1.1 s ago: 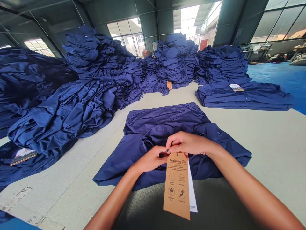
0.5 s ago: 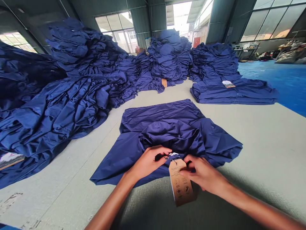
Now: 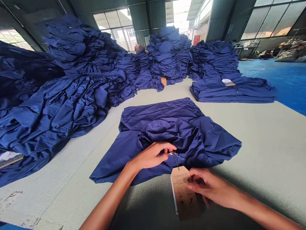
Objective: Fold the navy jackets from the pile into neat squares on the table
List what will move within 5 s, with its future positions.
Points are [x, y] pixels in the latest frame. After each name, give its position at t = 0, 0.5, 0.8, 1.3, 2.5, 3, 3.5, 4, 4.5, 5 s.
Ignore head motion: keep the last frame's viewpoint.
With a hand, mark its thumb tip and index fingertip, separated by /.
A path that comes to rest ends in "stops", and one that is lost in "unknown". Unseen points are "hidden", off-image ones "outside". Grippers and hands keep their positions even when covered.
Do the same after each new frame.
bunch of cardboard hang tags: [184, 192] [180, 185] [180, 185] [177, 175] [174, 191] [188, 200] [180, 197] [188, 211] [181, 196] [181, 196]
left hand: [168, 155]/[179, 152] [170, 153]/[173, 153] [169, 151]/[172, 150] [167, 146]/[168, 147] [184, 208]/[180, 176] [177, 194]/[181, 200] [175, 163]/[177, 156] [174, 160]/[175, 159] [148, 143]/[147, 134] [136, 141]/[137, 138]
right hand: [186, 184]/[189, 187] [176, 152]/[175, 155] [175, 146]/[174, 151] [183, 156]/[182, 161] [184, 191]/[178, 195] [183, 177]/[188, 188] [179, 178]/[189, 182] [183, 194]/[185, 195] [192, 138]/[191, 128] [204, 128]/[200, 127]

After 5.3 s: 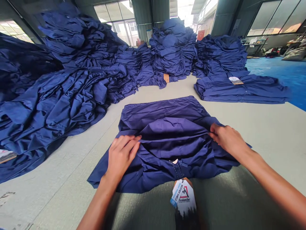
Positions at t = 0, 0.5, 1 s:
left hand: [137, 144]/[140, 139] [139, 152]/[146, 154] [143, 153]/[146, 148]
right hand: [211, 133]/[212, 133] [208, 142]/[201, 143] [207, 143]/[205, 145]

